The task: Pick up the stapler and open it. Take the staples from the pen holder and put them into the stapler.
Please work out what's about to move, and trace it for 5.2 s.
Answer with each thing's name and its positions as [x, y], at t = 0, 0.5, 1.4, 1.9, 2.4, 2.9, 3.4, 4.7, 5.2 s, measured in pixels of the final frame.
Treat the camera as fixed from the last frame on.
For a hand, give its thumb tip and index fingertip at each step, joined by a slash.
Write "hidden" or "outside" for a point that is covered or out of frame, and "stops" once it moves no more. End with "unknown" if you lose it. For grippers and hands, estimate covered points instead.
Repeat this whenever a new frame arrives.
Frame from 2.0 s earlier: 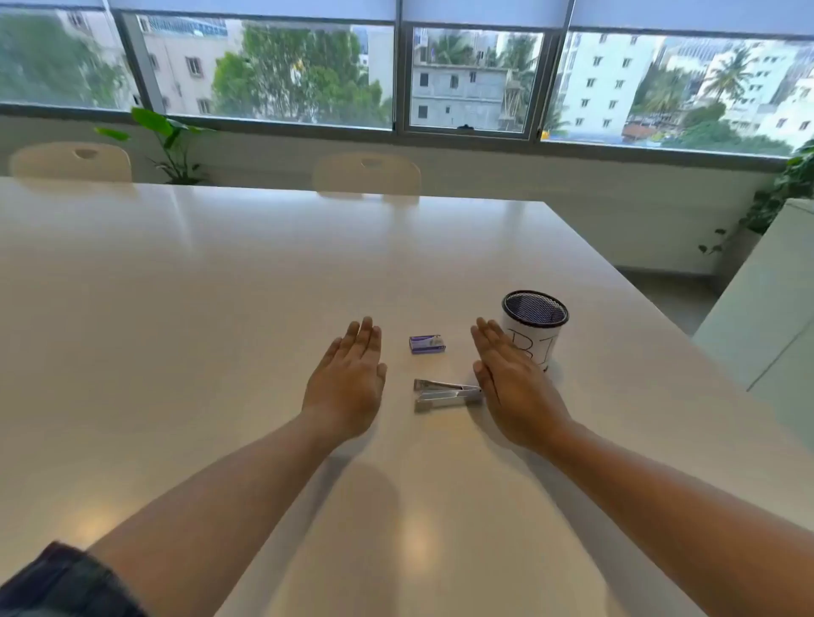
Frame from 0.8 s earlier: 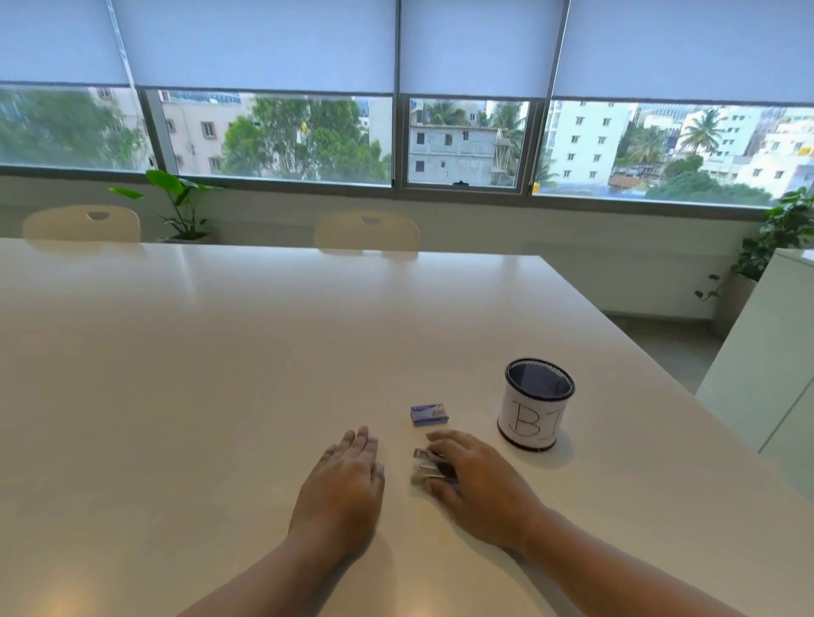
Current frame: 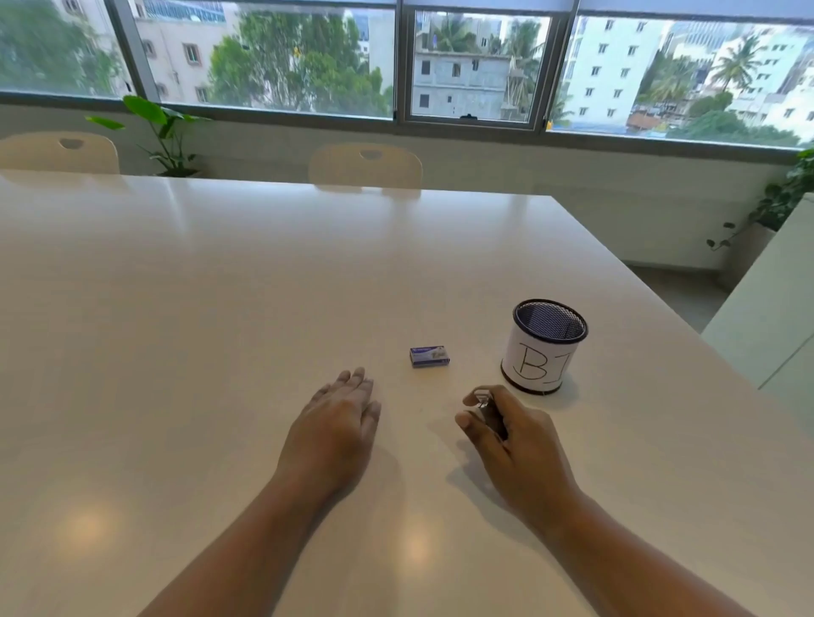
silver metal stapler: [488, 412] [484, 420] [487, 416] [485, 416] [486, 417] [485, 422] [456, 418] [433, 406] [437, 420]
left hand: [372, 397]/[368, 367] [373, 398]/[368, 368] [374, 398]/[369, 369] [375, 401]/[368, 369] [375, 401]/[368, 369] [385, 394]/[379, 373] [475, 435]/[459, 430] [372, 409]/[378, 402] [416, 408]/[401, 428]
right hand: [463, 408]/[467, 404] [455, 416]/[464, 406] [458, 412]/[463, 408] [456, 417]/[462, 408] [455, 417]/[461, 412] [453, 423]/[461, 408] [462, 391]/[445, 409] [520, 383]/[494, 385] [520, 402]/[496, 392]

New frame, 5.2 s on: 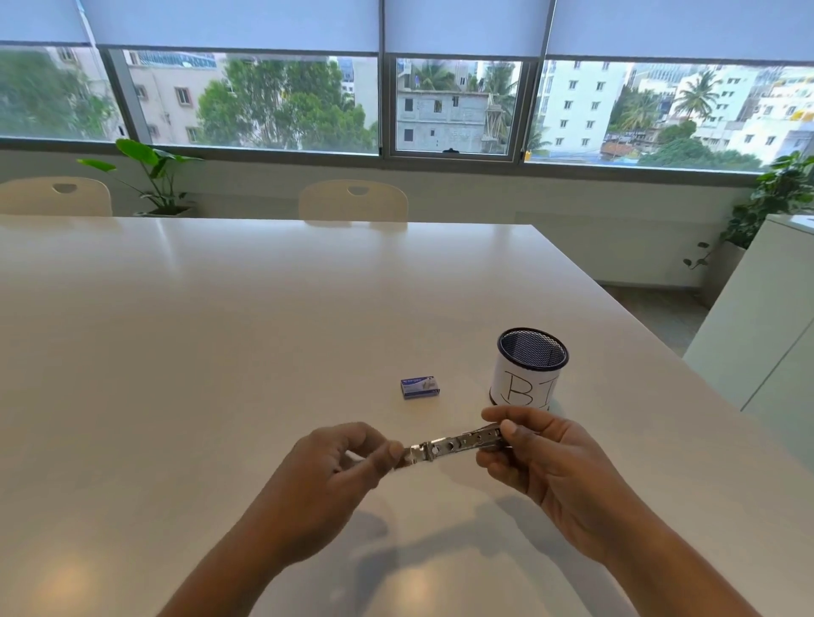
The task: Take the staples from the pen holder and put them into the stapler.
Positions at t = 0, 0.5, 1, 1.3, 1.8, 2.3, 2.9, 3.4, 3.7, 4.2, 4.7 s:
silver metal stapler: [426, 452] [434, 508] [427, 515] [420, 524] [422, 546] [418, 548] [405, 533] [408, 533] [411, 536] [415, 538] [416, 543]
left hand: [404, 441]/[392, 461] [458, 432]/[482, 477] [444, 442]/[454, 489] [443, 435]/[442, 487] [440, 445]/[449, 492] [434, 443]/[443, 491] [430, 436]/[448, 485] [435, 436]/[452, 492] [436, 441]/[450, 492] [439, 439]/[454, 492] [449, 454]/[455, 496]
right hand: [504, 430]/[481, 421] [464, 416]/[464, 414] [448, 433]/[449, 433] [444, 440]/[442, 434] [438, 454]/[439, 463] [442, 466]/[444, 476] [437, 478]/[440, 473] [458, 456]/[444, 432] [454, 479]/[434, 446] [431, 490]/[427, 471] [433, 483]/[425, 477]

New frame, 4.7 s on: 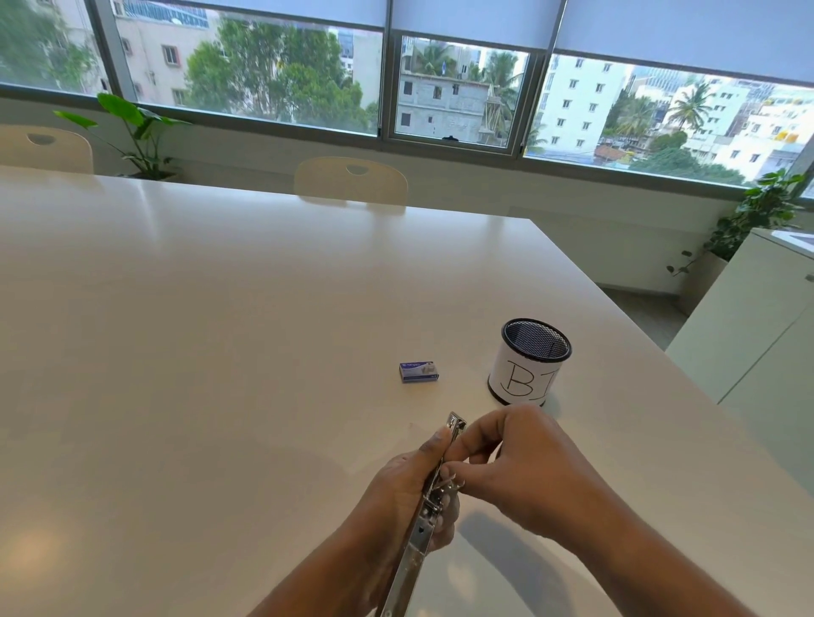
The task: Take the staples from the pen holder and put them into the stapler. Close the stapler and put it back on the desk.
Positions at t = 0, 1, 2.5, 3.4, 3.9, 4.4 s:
silver metal stapler: [422, 525] [419, 516] [416, 518] [419, 512] [422, 520] [430, 463]
left hand: [460, 438]/[461, 480] [448, 426]/[457, 481] [449, 426]/[449, 480] [450, 426]/[452, 476] [463, 437]/[467, 493] [431, 409]/[447, 446]
right hand: [442, 466]/[435, 460] [457, 428]/[462, 444] [540, 328]/[536, 326] [542, 317]/[537, 317] [486, 454]/[455, 416] [503, 451]/[493, 426]

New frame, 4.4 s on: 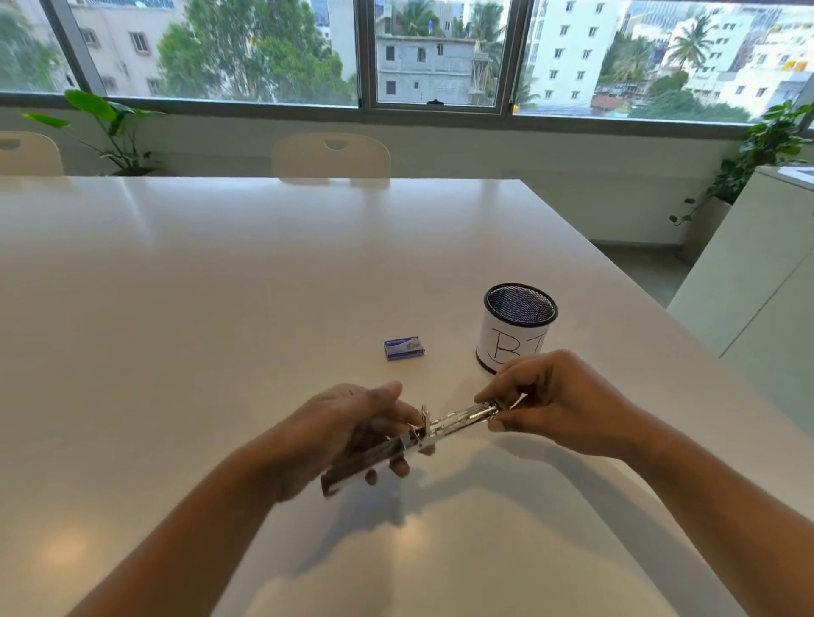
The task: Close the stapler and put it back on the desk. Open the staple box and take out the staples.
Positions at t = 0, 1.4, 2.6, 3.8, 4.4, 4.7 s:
silver metal stapler: [411, 441] [397, 408] stops
small blue and white staple box: [404, 347] [404, 347] [407, 346] [430, 481] [429, 491] [414, 493]
left hand: [404, 388]/[427, 423] [387, 419]/[385, 397] [397, 352]/[393, 335] [422, 510]/[408, 493] [465, 513]/[454, 460] [450, 510]/[440, 461]
right hand: [486, 423]/[473, 399] [459, 414]/[454, 387] [473, 451]/[477, 443] [456, 500]/[446, 453] [453, 511]/[452, 472] [462, 504]/[457, 467]

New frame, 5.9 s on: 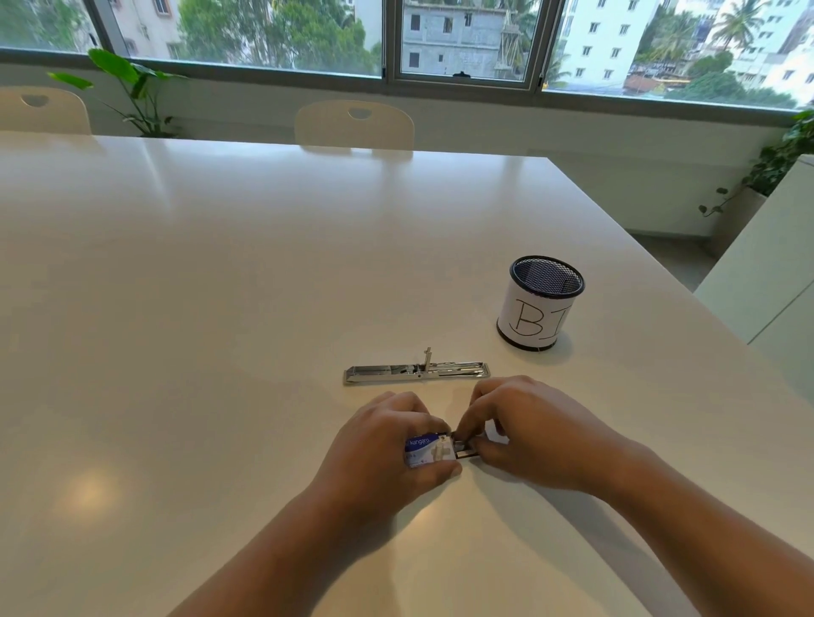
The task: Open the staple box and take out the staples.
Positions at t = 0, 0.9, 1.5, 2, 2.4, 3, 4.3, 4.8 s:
small blue and white staple box: [432, 449] [432, 449] [432, 457] [433, 463] [428, 459] [441, 439] [445, 410] [409, 309]
short strip of staples: hidden [464, 423] [485, 414] hidden hidden hidden hidden [471, 411]
left hand: [466, 460]/[460, 418] [465, 461]/[459, 422] [449, 478]/[430, 393] [443, 505]/[433, 443] [428, 482]/[435, 438] [427, 452]/[433, 416] [439, 427]/[429, 388] [406, 325]/[385, 271]
right hand: [462, 438]/[444, 433] [461, 423]/[467, 423] [487, 414]/[481, 411] [472, 446]/[477, 424] [474, 429]/[480, 420] [469, 426]/[472, 424] [477, 399]/[446, 417] [479, 436]/[473, 416]

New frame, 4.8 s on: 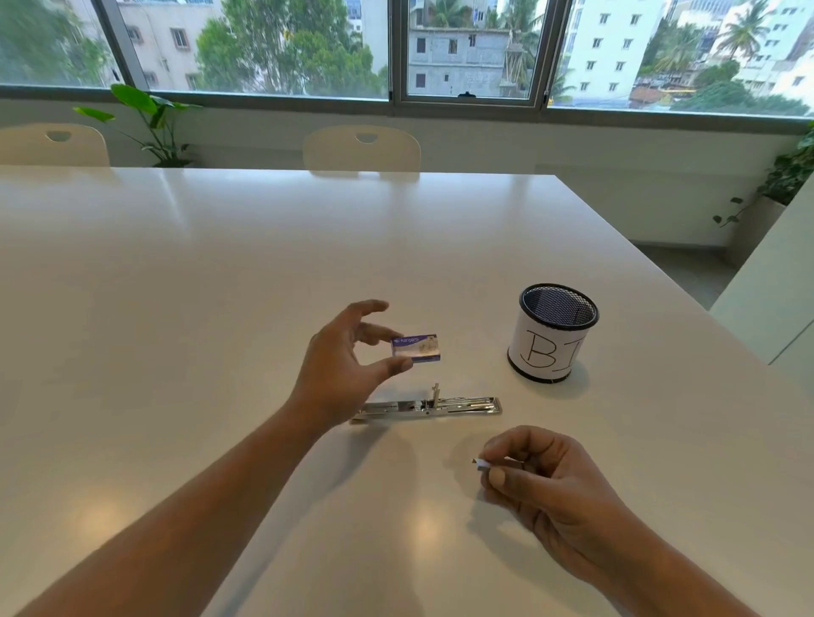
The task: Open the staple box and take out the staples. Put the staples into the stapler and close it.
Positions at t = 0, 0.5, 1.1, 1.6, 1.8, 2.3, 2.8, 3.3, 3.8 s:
short strip of staples: [482, 463] [477, 480] [477, 452] [454, 400] [450, 401] [450, 406] hidden hidden hidden
left hand: [414, 364]/[391, 308] [422, 356]/[401, 314] [400, 377]/[387, 355] [383, 425]/[377, 380] [379, 424]/[375, 386] stops
right hand: [491, 494]/[486, 466] [485, 500]/[482, 480] [487, 459]/[487, 449] [461, 404]/[456, 401] [453, 405]/[448, 399] [453, 408]/[448, 404] [454, 411]/[455, 409] [475, 418]/[469, 409] [496, 419]/[489, 410]

